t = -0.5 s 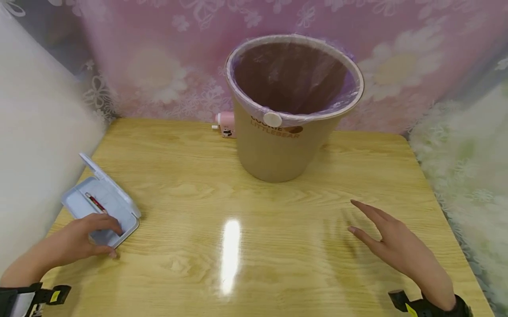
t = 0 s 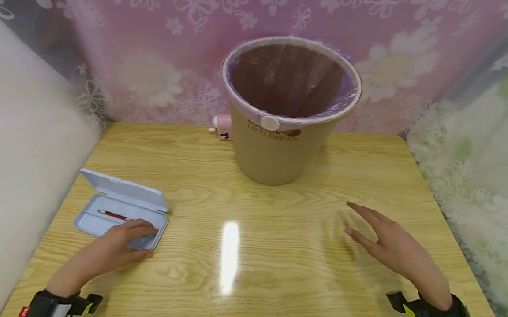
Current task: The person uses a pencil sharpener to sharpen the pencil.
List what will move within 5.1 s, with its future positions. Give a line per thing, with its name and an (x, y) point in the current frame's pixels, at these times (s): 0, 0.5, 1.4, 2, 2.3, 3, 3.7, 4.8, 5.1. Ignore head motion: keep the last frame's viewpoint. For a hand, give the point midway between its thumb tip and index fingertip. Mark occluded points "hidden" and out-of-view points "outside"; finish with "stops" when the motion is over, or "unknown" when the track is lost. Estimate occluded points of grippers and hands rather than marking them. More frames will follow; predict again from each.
light blue pencil case: (123, 210) (143, 212) (208, 216) (240, 214) (254, 216) (267, 214) stops
pink hand-crank pencil sharpener: (224, 127) (224, 127) (224, 127) (224, 127) (224, 127) (224, 127) (224, 127) (197, 143) (185, 161)
short red pencil: (113, 214) (147, 214) (201, 214) (234, 210) (242, 212) (254, 209) (250, 208) stops
left hand: (160, 244) (168, 230) (205, 232) (238, 230) (235, 235) (238, 234) (212, 173) (210, 135) (193, 151)
right hand: (350, 216) (351, 217) (341, 216) (277, 244) (293, 246) (303, 246) (299, 245) (306, 245) (303, 245)

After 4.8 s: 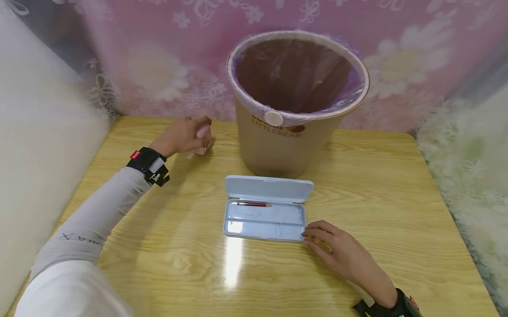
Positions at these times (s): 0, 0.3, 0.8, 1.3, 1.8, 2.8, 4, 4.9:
pink hand-crank pencil sharpener: (202, 138) (190, 155) (192, 157) (189, 164) (197, 163) (330, 208) (328, 219) (325, 219)
short red pencil: (254, 204) (254, 204) (254, 204) (254, 204) (254, 204) (254, 204) (255, 203) (296, 215)
left hand: (215, 130) (199, 145) (209, 159) (192, 166) (206, 167) (236, 216) (251, 205) (289, 214)
right hand: (308, 241) (305, 241) (304, 243) (304, 241) (284, 208) (325, 210) (323, 221) (320, 221)

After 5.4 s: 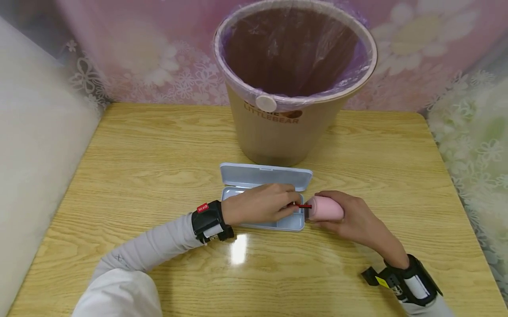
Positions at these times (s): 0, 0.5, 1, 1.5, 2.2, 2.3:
left hand: (298, 210) (307, 209) (299, 210) (299, 208) (337, 212) (336, 212)
right hand: (318, 211) (312, 212) (311, 212) (309, 211) (342, 224) (341, 223)

